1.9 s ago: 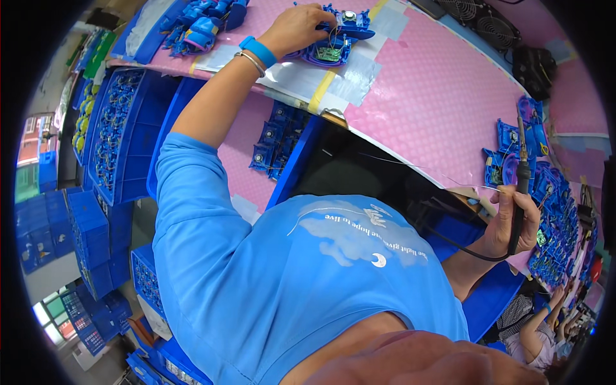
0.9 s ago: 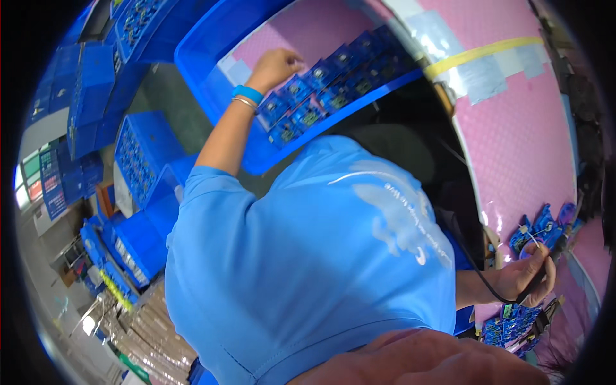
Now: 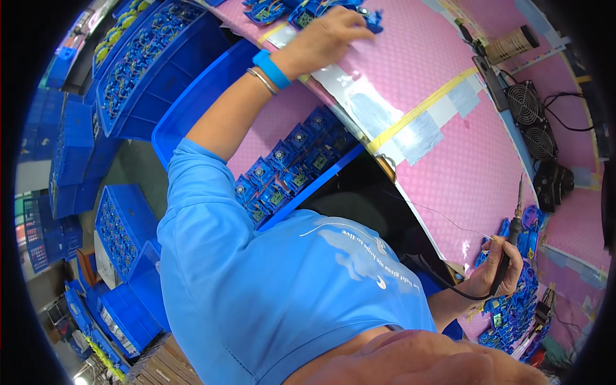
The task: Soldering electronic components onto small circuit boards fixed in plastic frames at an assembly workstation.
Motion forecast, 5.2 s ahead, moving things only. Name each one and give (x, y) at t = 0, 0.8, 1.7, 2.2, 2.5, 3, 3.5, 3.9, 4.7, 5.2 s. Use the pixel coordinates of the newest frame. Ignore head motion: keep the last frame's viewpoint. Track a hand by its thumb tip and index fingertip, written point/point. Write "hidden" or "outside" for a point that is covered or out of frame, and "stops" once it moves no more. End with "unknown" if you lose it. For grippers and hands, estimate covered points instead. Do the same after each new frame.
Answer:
black soldering iron: (514, 233) (513, 251) (511, 261) (511, 264) (511, 268) (509, 265) (521, 257) (517, 239) (510, 214) (505, 220)
thin solder wire: (460, 228) (457, 241) (457, 249) (457, 252) (454, 253) (457, 253) (485, 253) (469, 240) (450, 215) (446, 221)
blue toy shell with circuit board: (360, 19) (367, 35) (386, 84) (386, 84) (386, 84) (394, 90) (250, 100) (302, 86) hidden hidden
blue toy shell with circuit board: hidden (304, 8) (357, 48) (370, 57) (364, 60) (372, 64) (224, 125) (270, 93) (300, 99) (300, 99)
blue toy shell with circuit board: hidden hidden hidden hidden hidden hidden hidden hidden (296, 11) (337, 41)
blue toy shell with circuit board: hidden hidden hidden hidden hidden hidden hidden hidden outside (326, 13)
left hand: (350, 41)/(370, 35) (363, 9)/outside (360, 37)/(365, 31) (372, 62)/(378, 51) (373, 69)/(378, 61) (382, 81)/(387, 74) (241, 101)/(239, 92) (292, 83)/(291, 81) (276, 2)/outside (322, 27)/(328, 21)
right hand: (496, 243)/(505, 243) (493, 263)/(502, 264) (491, 271)/(501, 274) (490, 274)/(501, 276) (490, 277)/(501, 280) (489, 276)/(499, 277) (502, 267)/(511, 268) (500, 254)/(508, 254) (488, 228)/(498, 228) (484, 236)/(494, 235)

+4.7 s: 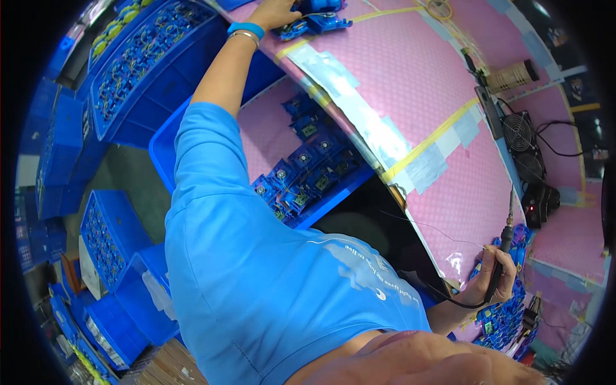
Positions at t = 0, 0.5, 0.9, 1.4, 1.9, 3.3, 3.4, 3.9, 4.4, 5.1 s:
black soldering iron: (506, 239) (502, 244) (501, 251) (500, 254) (500, 256) (494, 224) (497, 222) (494, 216) (495, 220) (496, 224)
thin solder wire: (454, 240) (451, 245) (449, 251) (450, 255) (449, 255) (446, 232) (449, 230) (449, 225) (447, 228) (447, 232)
blue toy shell with circuit board: (313, 25) (356, 64) (364, 61) (376, 72) (382, 92) (284, 130) stops
blue toy shell with circuit board: (318, 6) (357, 38) (339, 56) (358, 65) hidden (263, 146) stops
blue toy shell with circuit board: hidden hidden hidden hidden hidden (308, 13) (308, 9) (308, 30) (308, 30) (323, 42)
left hand: (294, 14)/(299, 2) (345, 49)/(351, 44) (345, 51)/(354, 42) (363, 61)/(369, 51) (371, 77)/(379, 71) outside outside (296, 15)/(309, 10) (302, 26)/(323, 15) (308, 36)/(316, 32)
right hand: (487, 250)/(496, 251) (483, 257)/(492, 257) (481, 263)/(490, 262) (480, 267)/(490, 268) (481, 268)/(492, 269) (478, 240)/(487, 237) (479, 238)/(488, 236) (476, 231)/(485, 228) (478, 235)/(486, 232) (478, 240)/(489, 237)

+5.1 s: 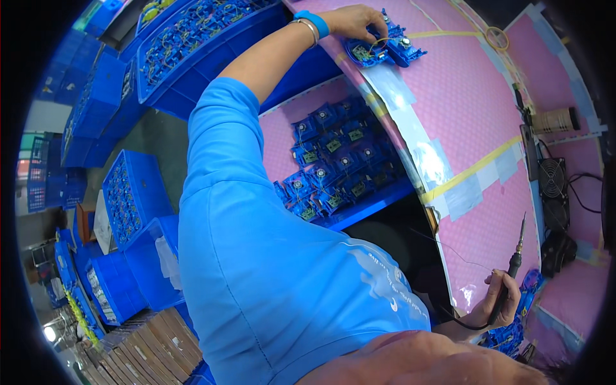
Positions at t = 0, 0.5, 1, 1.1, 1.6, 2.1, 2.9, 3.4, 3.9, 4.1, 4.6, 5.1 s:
black soldering iron: (515, 264) (519, 271) (511, 289) (511, 295) (499, 280) (516, 313) (503, 268) (499, 277) (487, 303) (490, 296) (497, 257) (487, 200)
thin solder wire: (469, 262) (473, 267) (463, 279) (464, 284) hidden hidden hidden hidden hidden hidden hidden hidden
blue toy shell with circuit board: (385, 52) (290, 77) (274, 153) (278, 151) hidden hidden hidden hidden hidden hidden hidden hidden
blue toy shell with circuit board: (385, 28) (266, 84) (253, 168) (257, 168) hidden hidden hidden hidden hidden hidden hidden hidden
heap of wired blue toy shells: (524, 294) (524, 294) (524, 294) (524, 294) (524, 294) (524, 294) (495, 291) (494, 295) (494, 289) (494, 284) (495, 285) (500, 266)
left hand: (369, 42)/(377, 39) (280, 70)/(283, 65) (263, 146)/(261, 145) (279, 137)/(276, 130) (358, 134)/(361, 119) (508, 301)/(492, 309) (493, 279)/(487, 280) (486, 290)/(482, 292) (471, 316)/(470, 315) (475, 311)/(474, 308) (488, 273)/(486, 270) (481, 219)/(481, 216)
right hand: (495, 275)/(505, 275) (501, 282)/(509, 281) (494, 297)/(502, 298) (494, 305)/(503, 306) (480, 289)/(487, 290) (495, 316)/(512, 313) (503, 329)/(514, 333) (520, 315)/(522, 325) (515, 321)/(521, 324) (519, 311)/(518, 317) (517, 289)/(514, 301) (511, 276)/(518, 281)

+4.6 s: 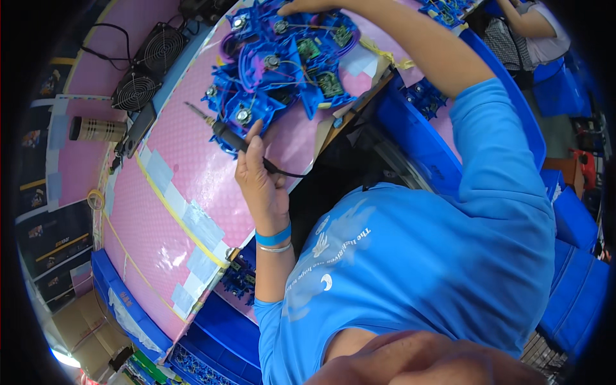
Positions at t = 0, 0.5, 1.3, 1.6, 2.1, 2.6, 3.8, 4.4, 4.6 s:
black soldering iron: (229, 137) (191, 204) (191, 200) (192, 202) (193, 205) (195, 208) (193, 206) (189, 227) (192, 223)
heap of wired blue toy shells: (277, 77) (235, 126) (237, 119) stops
blue toy shell with purple trim: hidden hidden hidden hidden hidden hidden (334, 20) (263, 67) (255, 67)
blue toy shell with purple trim: hidden hidden hidden hidden hidden hidden outside (262, 29) (262, 35)
strip of yellow masking tape: (405, 64) (405, 64) (393, 59) (397, 61) (404, 65) (411, 68) stops
left hand: (253, 137)/(258, 125) (208, 199)/(212, 181) (207, 197)/(211, 180) (209, 198)/(213, 182) (212, 201)/(216, 185) (218, 206)/(219, 190) (214, 206)/(217, 193) (206, 221)/(206, 207) (209, 217)/(210, 204)
right hand: (278, 17)/(300, 4) (249, 70)/(256, 41) (387, 37)/(380, 34) (307, 17)/(295, 9) (334, 50)/(325, 21) (443, 21)/(452, 6) (380, 18)/outside (275, 43)/(277, 36) (257, 17)/(252, 11)

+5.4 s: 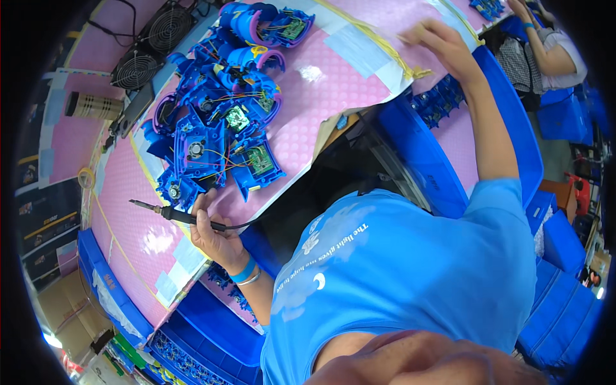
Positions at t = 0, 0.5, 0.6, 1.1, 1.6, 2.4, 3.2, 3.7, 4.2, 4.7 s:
black soldering iron: (178, 215) (177, 212) (177, 214) (176, 216) (176, 218) (180, 213) (178, 217) (178, 214) (183, 203) (183, 210)
strip of yellow masking tape: (417, 73) (437, 104) (416, 113) (413, 90) (419, 73) (419, 73) (406, 92) (409, 100) stops
left hand: (197, 209)/(199, 195) (194, 207)/(198, 190) (194, 208)/(198, 191) (194, 210)/(197, 194) (195, 211)/(197, 195) (199, 208)/(201, 193) (197, 210)/(199, 196) (198, 211)/(197, 196) (211, 201)/(213, 187) (208, 207)/(209, 195)
right hand: (418, 34)/(412, 38) (447, 131)/(446, 132) (419, 142)/(419, 143) (395, 108)/(390, 104) (357, 67)/(342, 62) (447, 65)/(443, 55) (416, 87)/(395, 65) (405, 75)/(402, 64) (396, 94)/(402, 64) (435, 53)/(433, 20)

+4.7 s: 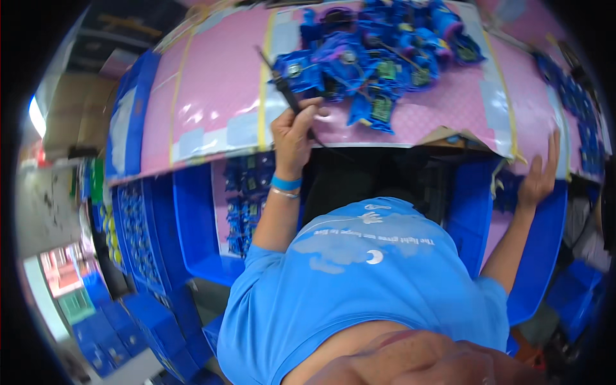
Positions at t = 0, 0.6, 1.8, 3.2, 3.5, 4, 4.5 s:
black soldering iron: (286, 91) (271, 97) (259, 96) (244, 104) (244, 102) (241, 109) (245, 104)
blue toy shell with circuit board: hidden (546, 74) (472, 54) (460, 67) stops
blue toy shell with circuit board: hidden hidden hidden (505, 62) (513, 80) stops
blue toy shell with circuit board: hidden hidden hidden (594, 144) (584, 145) (577, 146) (548, 133)
left hand: (309, 108)/(316, 100) (289, 107)/(297, 101) (273, 106)/(286, 101) (254, 110)/(264, 102) (256, 111)/(266, 103) (253, 117)/(263, 112) (253, 109)/(265, 99)
right hand: (538, 151)/(551, 131) (536, 72)/(540, 71) (473, 53)/(469, 47) (504, 76)/(501, 67) unknown

